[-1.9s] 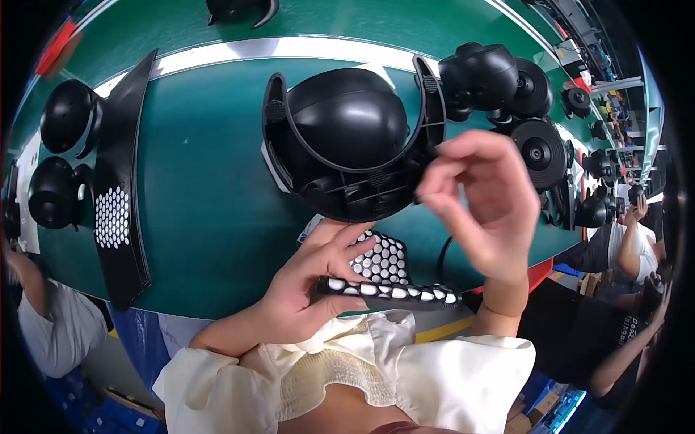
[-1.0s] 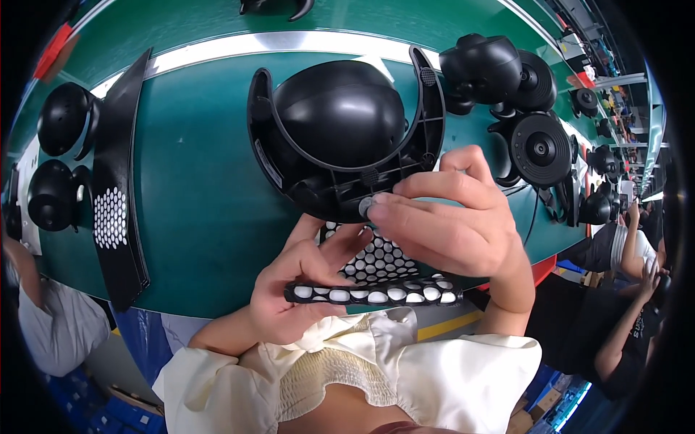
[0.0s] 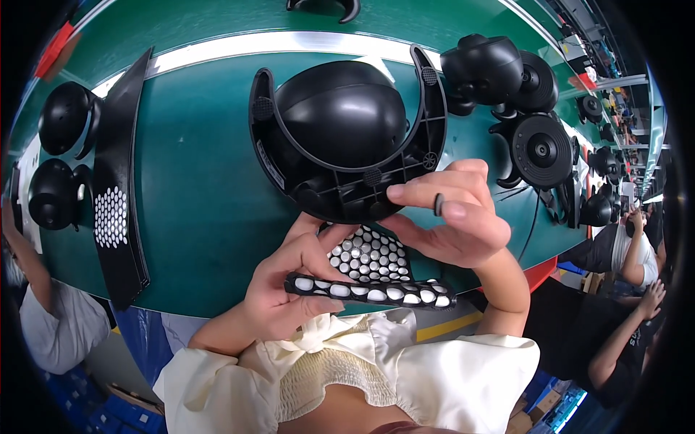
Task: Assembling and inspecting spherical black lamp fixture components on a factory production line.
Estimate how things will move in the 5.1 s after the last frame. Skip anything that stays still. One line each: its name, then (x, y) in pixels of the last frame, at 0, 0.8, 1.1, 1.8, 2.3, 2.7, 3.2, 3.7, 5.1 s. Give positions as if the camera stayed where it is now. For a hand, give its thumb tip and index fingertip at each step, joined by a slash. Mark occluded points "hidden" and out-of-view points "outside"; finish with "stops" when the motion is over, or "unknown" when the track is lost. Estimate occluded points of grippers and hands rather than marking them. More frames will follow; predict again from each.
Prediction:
black spherical lamp with crescent base: (344, 130) (340, 125) (345, 129) (367, 126) (363, 124) (357, 127) (341, 132) (366, 141) outside
black sheet of adhesive pads: (369, 291) (365, 281) (366, 276) (357, 275) (352, 270) (347, 264) (344, 261) (332, 259) (344, 276)
small round rubber pad: (439, 204) (403, 240) (411, 218) (430, 159) (425, 162) hidden hidden hidden hidden
left hand: (346, 308)/(348, 286) (339, 296)/(337, 279) (333, 290)/(333, 271) (328, 287)/(322, 271) (319, 285)/(306, 265) (315, 284)/(303, 258) (318, 271)/(306, 256) (303, 268)/(286, 246) (320, 280)/(313, 259)
right hand: (401, 225)/(406, 207) (399, 231)/(401, 230) (456, 175)/(465, 158) (440, 165)/(436, 157) (435, 171)/(445, 154) (436, 173)/(437, 169) (408, 171)/(402, 172) (367, 164)/(353, 154) (481, 66)/(509, 13)

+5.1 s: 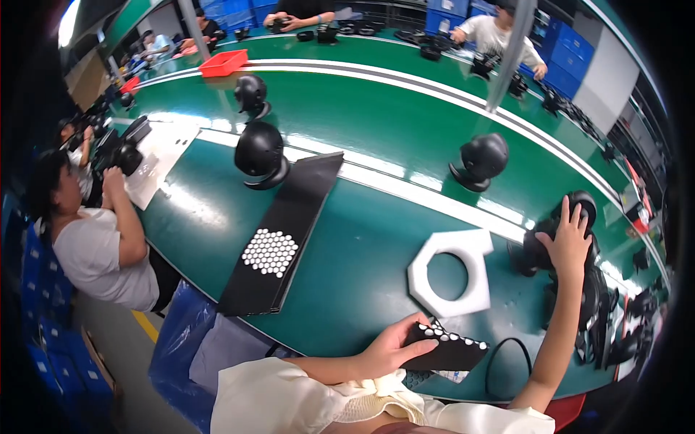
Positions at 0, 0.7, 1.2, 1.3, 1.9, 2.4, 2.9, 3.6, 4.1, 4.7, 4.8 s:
black spherical lamp with crescent base: (540, 247) (539, 255) (480, 289) (461, 275) (466, 279) (468, 277) (468, 277) (468, 277) (459, 274) stops
black sheet of adhesive pads: (445, 347) (439, 347) (444, 342) (435, 331) (448, 331) (441, 329) (439, 338) (440, 334) (448, 349) stops
small round rubber pad: hidden hidden hidden hidden hidden hidden hidden hidden (483, 238) (435, 291) (426, 299)
left hand: (431, 347)/(430, 335) (422, 340)/(423, 328) (422, 334)/(432, 314) (415, 324)/(409, 323) (431, 330)/(422, 326) (426, 340)/(410, 316) (427, 340)/(425, 328) (426, 340)/(420, 322) (439, 355)/(426, 339) stops
right hand: (547, 238)/(570, 197) (536, 276)/(560, 240) (525, 269)/(508, 242) (514, 269)/(489, 232) (492, 266)/(489, 255) (460, 347)/(476, 300) (468, 340)/(475, 321) (468, 351)/(467, 336) (476, 271)/(491, 234) (464, 289)/(462, 281) (455, 299)/(443, 298)

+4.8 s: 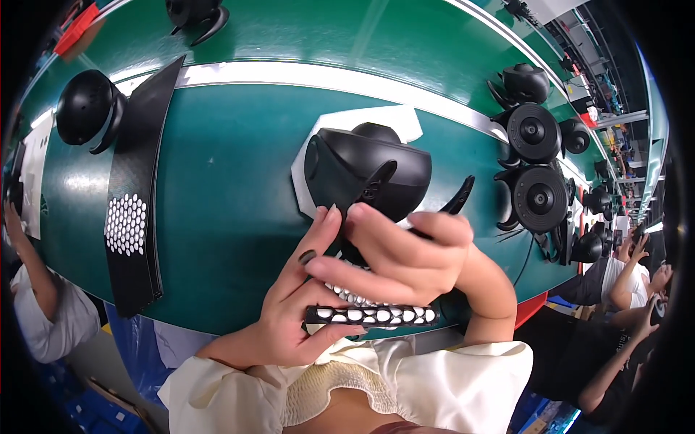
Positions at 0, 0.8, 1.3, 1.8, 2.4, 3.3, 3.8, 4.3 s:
black spherical lamp with crescent base: (369, 182) (361, 182) (363, 180) (369, 185) (362, 184) (372, 183) (374, 183) (358, 167)
black sheet of adhesive pads: (371, 315) (373, 313) (373, 313) (369, 308) (375, 309) (355, 307) stops
small round rubber pad: (307, 257) (436, 154) (385, 200) (503, 86) (383, 104) (468, 182) (466, 184) (476, 166)
left hand: (360, 324)/(335, 306) (362, 324)/(337, 307) (362, 324)/(338, 305) (357, 317)/(334, 303) (360, 318)/(339, 306) (342, 316)/(329, 305) (340, 313)/(329, 302) (336, 308)/(322, 296)
right hand: (361, 243)/(335, 253) (397, 192)/(450, 145) (385, 203)/(387, 208) (457, 172)/(509, 87) (371, 182)/(392, 87) (471, 186)/(465, 179) (465, 195)/(464, 186) (469, 174)/(468, 161)

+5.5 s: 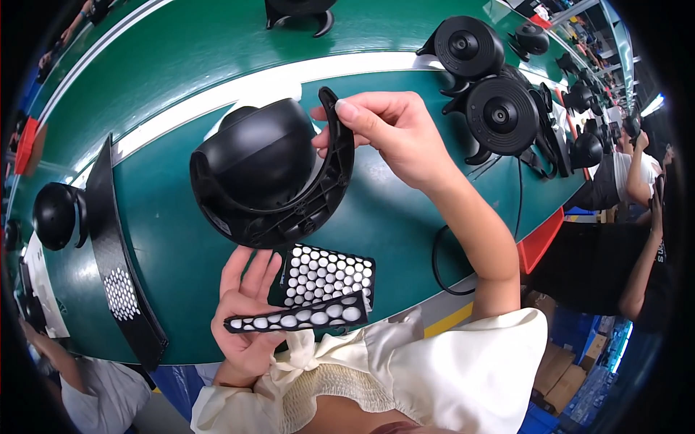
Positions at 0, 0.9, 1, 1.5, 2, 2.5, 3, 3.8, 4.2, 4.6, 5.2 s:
black spherical lamp with crescent base: (264, 168) (267, 192) (267, 192) (267, 192) (251, 197) (247, 199) (245, 199) (261, 195) (262, 193) (260, 195) (255, 197)
black sheet of adhesive pads: (299, 314) (288, 314) (289, 318) (289, 312) (310, 330) (304, 327) (302, 320) (328, 319) (325, 317) (316, 320) (308, 321)
small round rubber pad: hidden hidden hidden hidden (241, 214) (243, 226) (262, 205) (319, 221) (312, 219) (311, 219) hidden
left hand: (282, 331)/(267, 310) (292, 313)/(276, 306) (294, 314)/(279, 309) (295, 302)/(281, 298) (285, 344)/(290, 320) (275, 341)/(287, 318) (269, 330)/(280, 317) (303, 330)/(307, 312) (291, 338)/(302, 315) (278, 339)/(292, 313) (268, 340)/(284, 313)
right hand: (344, 108)/(318, 115) (308, 318)/(280, 291) (318, 318)/(286, 298) (321, 315)/(297, 301) (275, 249)/(235, 204) (268, 252)/(239, 218) (267, 239)/(259, 199) (340, 208)/(331, 209) (339, 210)/(332, 208) (339, 214)/(320, 212) (329, 218)/(326, 215)

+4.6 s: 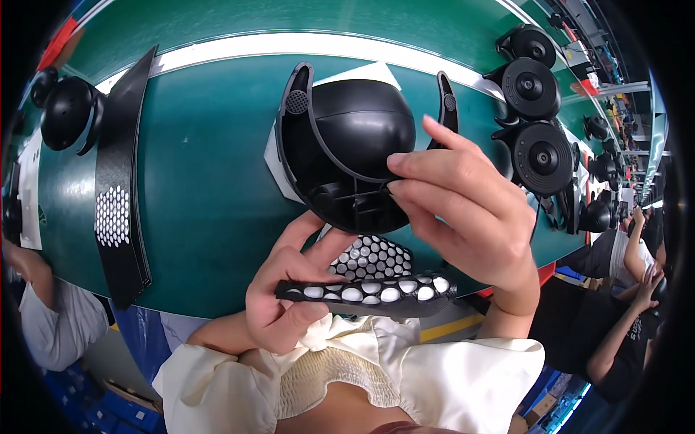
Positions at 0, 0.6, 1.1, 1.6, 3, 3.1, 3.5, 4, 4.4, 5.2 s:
black sheet of adhesive pads: (366, 293) (361, 292) (358, 290) (370, 266) (378, 322) (375, 327) (372, 335) (375, 336) (374, 330) (380, 281)
small round rubber pad: hidden hidden hidden hidden (407, 192) (396, 193) (407, 209) (386, 245) (420, 271) (430, 189)
left hand: (322, 307)/(335, 281) (310, 306)/(329, 279) (310, 301)/(327, 281) (342, 280)/(336, 254) (335, 313)/(352, 301) (327, 318)/(349, 313) (312, 328)/(349, 326) (311, 330)/(351, 321) (317, 326)/(351, 317) (316, 291)/(348, 267)
right hand: (413, 192)/(405, 183) (399, 194)/(402, 189) (393, 211)/(386, 173) (433, 251)/(432, 209) (404, 224)/(425, 185) (398, 225)/(416, 186) (396, 230)/(419, 198) (397, 246)/(392, 247) (397, 257)/(410, 263) (441, 192)/(441, 184)

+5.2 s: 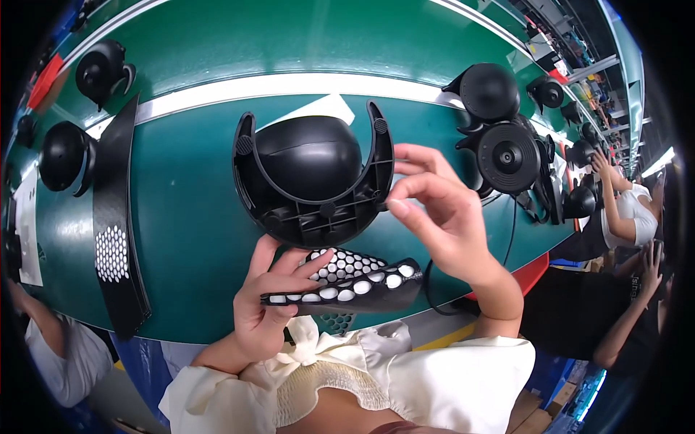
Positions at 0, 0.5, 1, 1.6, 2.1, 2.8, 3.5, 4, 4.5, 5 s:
black spherical lamp with crescent base: (309, 174) (319, 175) (299, 176) (258, 197) (232, 219) outside outside stops
black spherical lamp with crescent base: (506, 157) (506, 157) (506, 157) (506, 157) (506, 157) (506, 157) (507, 158) (499, 162) (326, 151) (301, 163)
black sheet of adhesive pads: (345, 291) (348, 295) (345, 306) (352, 295) (343, 292) (321, 297) (298, 308) (305, 281) (324, 254) (281, 248)
left hand: (289, 304)/(317, 281) (288, 309)/(319, 283) (289, 310)/(314, 290) (310, 295)/(322, 270) (305, 285)/(321, 256) (284, 282)/(306, 262) (254, 291)/(263, 289) (286, 291)/(277, 256) (296, 275)/(296, 255) (260, 260)/(260, 238)
right hand: (396, 206)/(395, 199) (393, 205)/(394, 198) (385, 199)/(403, 190) (379, 209)/(361, 183) (372, 209)/(348, 206) (315, 42)/(320, 43) (508, 116)/(529, 99) (531, 159)/(520, 143) (325, 91)/(319, 114) (346, 108)/(357, 129)

